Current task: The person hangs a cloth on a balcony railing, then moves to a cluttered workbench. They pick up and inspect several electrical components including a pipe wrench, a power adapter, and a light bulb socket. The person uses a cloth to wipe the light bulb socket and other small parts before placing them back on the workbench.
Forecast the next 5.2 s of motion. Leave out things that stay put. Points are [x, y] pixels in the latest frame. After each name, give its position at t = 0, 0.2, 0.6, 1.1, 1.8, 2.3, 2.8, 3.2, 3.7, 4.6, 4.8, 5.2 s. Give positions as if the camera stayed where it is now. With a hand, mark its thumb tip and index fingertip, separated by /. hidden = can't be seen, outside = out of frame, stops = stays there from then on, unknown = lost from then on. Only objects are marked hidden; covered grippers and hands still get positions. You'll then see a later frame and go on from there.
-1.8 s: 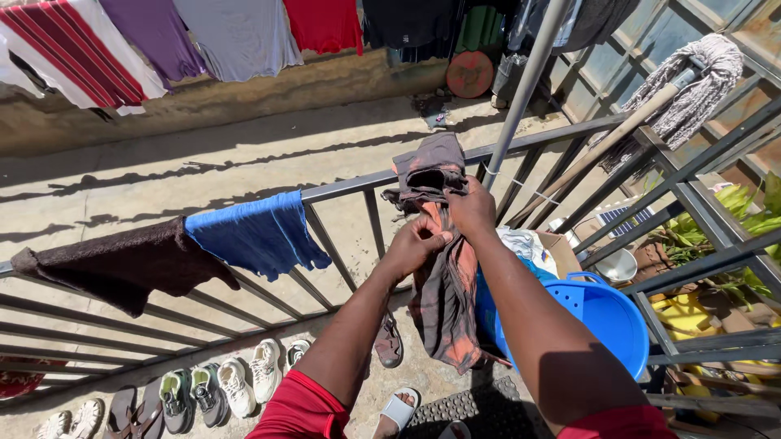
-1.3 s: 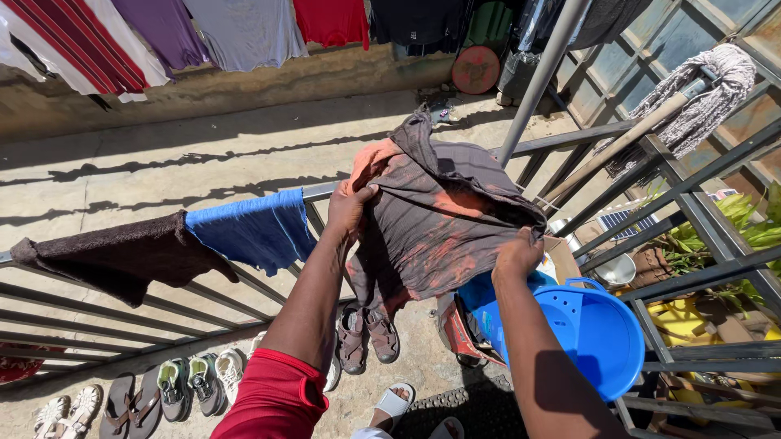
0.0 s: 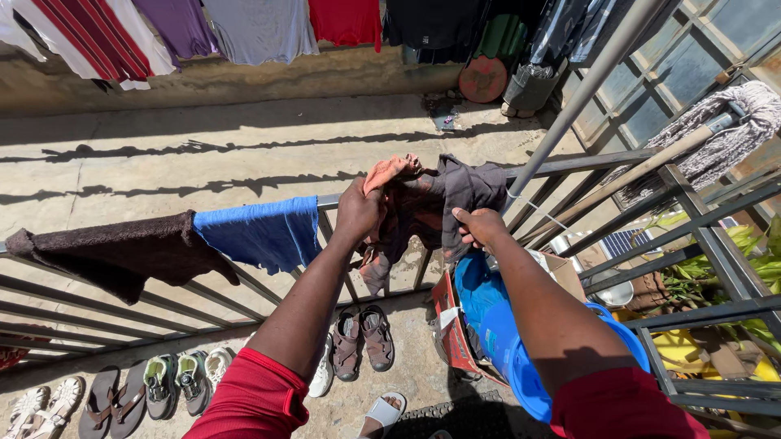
grey cloth with orange patches: [427, 205] [426, 205] [448, 204] [451, 244] [458, 263] [458, 263] hidden hidden hidden hidden hidden hidden
left hand: [377, 191]/[375, 187] [378, 190]/[379, 190] [375, 208]/[387, 210] [343, 239]/[340, 232] [248, 201]/[235, 197] [585, 392]/[588, 351] outside outside outside outside outside outside
right hand: [452, 209]/[463, 225] [453, 201]/[472, 209] [536, 112]/[533, 119] [430, 227]/[443, 194] [442, 223]/[460, 194] outside/[590, 385] outside outside outside outside outside outside

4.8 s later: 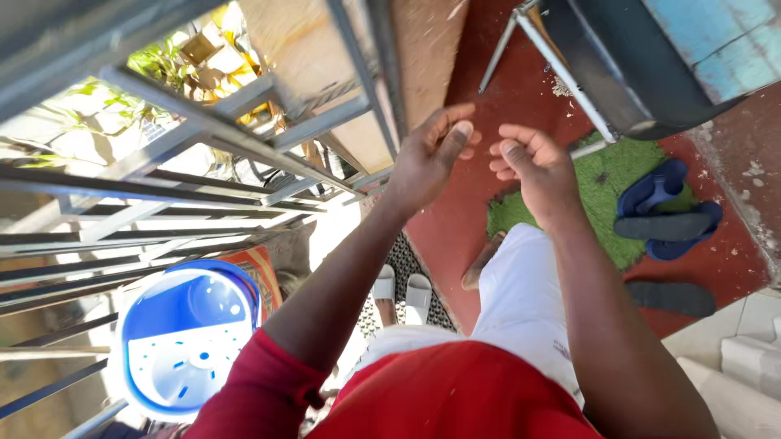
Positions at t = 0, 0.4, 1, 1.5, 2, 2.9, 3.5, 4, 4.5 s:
left hand: [463, 130]/[467, 114] [466, 156]/[473, 141] [539, 119]/[539, 107] outside outside outside outside outside outside
right hand: [504, 153]/[498, 140] [475, 161]/[466, 151] [537, 115]/[524, 104] [603, 18]/[594, 15] outside outside outside outside outside

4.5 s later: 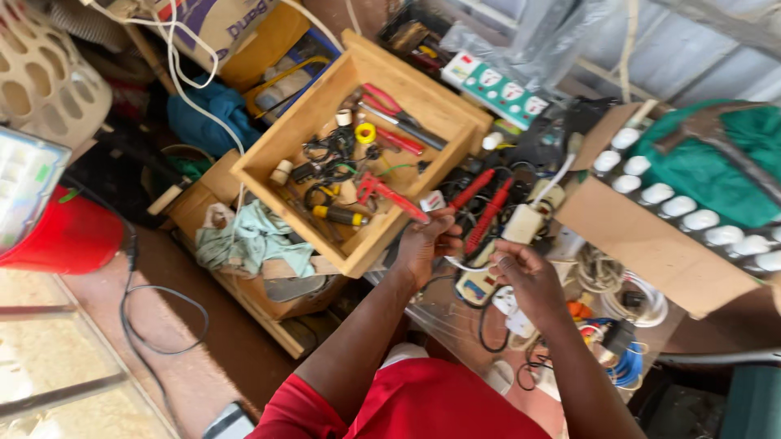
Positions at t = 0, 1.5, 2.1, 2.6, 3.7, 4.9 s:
red pipe wrench: [390, 195] [585, 301] [587, 305] [575, 305] [556, 302] [546, 305]
left hand: [444, 219]/[450, 216] [577, 341]/[571, 342] [571, 269]/[570, 261] [565, 283]/[555, 269] [551, 271]/[539, 266] [536, 277]/[529, 266]
right hand: [503, 256]/[497, 244] [585, 314]/[570, 308] [585, 326]/[567, 325] [573, 331]/[558, 333] [552, 323]/[538, 323] [548, 324]/[533, 327]

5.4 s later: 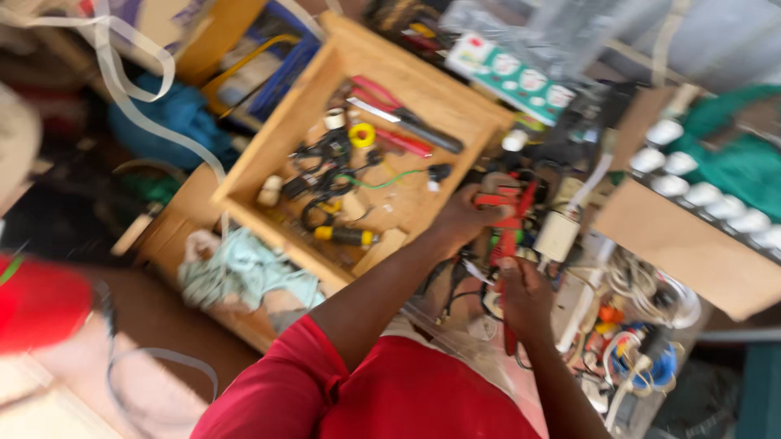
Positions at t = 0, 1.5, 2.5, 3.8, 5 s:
red pipe wrench: [508, 241] [346, 255] [420, 213] [429, 156] [429, 156]
yellow and black screwdriver: [345, 235] [345, 235] [345, 235] [345, 235] [424, 169]
small black power adapter: [293, 159] [293, 159] [293, 159] hidden [257, 134]
left hand: [507, 211]/[500, 197] [314, 233]/[314, 210] [355, 204]/[353, 187] [236, 153]/[241, 137] [269, 154]/[261, 116]
right hand: [509, 263]/[499, 264] [371, 255]/[373, 260] [423, 223]/[417, 234] [308, 175]/[311, 166] [429, 190]/[437, 184]

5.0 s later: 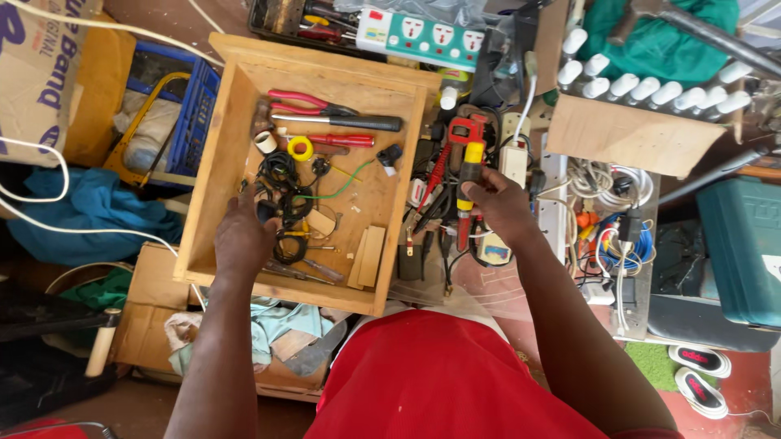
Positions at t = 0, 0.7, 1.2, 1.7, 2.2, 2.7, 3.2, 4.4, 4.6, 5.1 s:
yellow and black screwdriver: [470, 174] [506, 172] stops
small black power adapter: [266, 212] [463, 204] [410, 217] [385, 210] [346, 240] [387, 265] [391, 265] [496, 221] [541, 214] [525, 205]
small bundle of thin black cable: [241, 202] [241, 202] [241, 202] [241, 202] [241, 202] [258, 190] [273, 179] [350, 160] [427, 145] [430, 123]
left hand: [281, 221]/[254, 184] [389, 199]/[410, 170] [411, 200]/[419, 182] [402, 203]/[398, 189] [326, 201]/[328, 183] [305, 206]/[302, 184] [288, 174]/[280, 155] [327, 136]/[324, 108] [396, 117]/[394, 88] [421, 130]/[425, 112]
right hand: [465, 184]/[466, 172] [460, 193]/[460, 179] [416, 220]/[419, 181] [408, 214]/[404, 187] [412, 200]/[405, 175] [411, 210]/[406, 184] [409, 206]/[406, 180] [456, 188]/[459, 161] [479, 181]/[484, 157] [477, 193]/[482, 173]

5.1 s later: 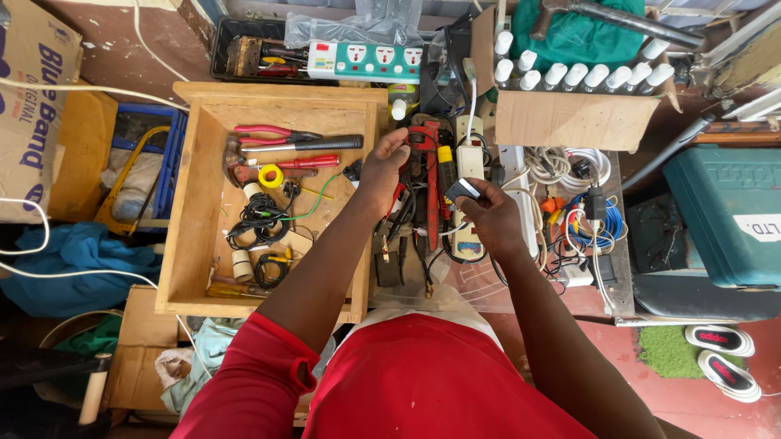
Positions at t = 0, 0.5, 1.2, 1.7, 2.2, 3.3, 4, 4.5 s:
large bundle of black cable: [257, 219] [257, 219] [295, 217] [238, 187] [404, 180] [395, 193] stops
coiled black cable: [287, 224] [287, 224] [287, 224] [287, 224] [287, 224] [312, 206] [323, 203] [337, 201]
left hand: [406, 149]/[408, 133] [297, 190]/[299, 173] [305, 209]/[293, 198] [280, 169]/[271, 160] [414, 172]/[404, 160] [317, 203]/[313, 199] [328, 197]/[334, 196] [346, 200]/[357, 197]
right hand: [459, 201]/[464, 183] [462, 199]/[470, 177] [460, 193]/[467, 179] [468, 177]/[474, 165] [479, 179]/[474, 169] [445, 179]/[441, 172] [369, 216]/[367, 204] [385, 207]/[383, 184]

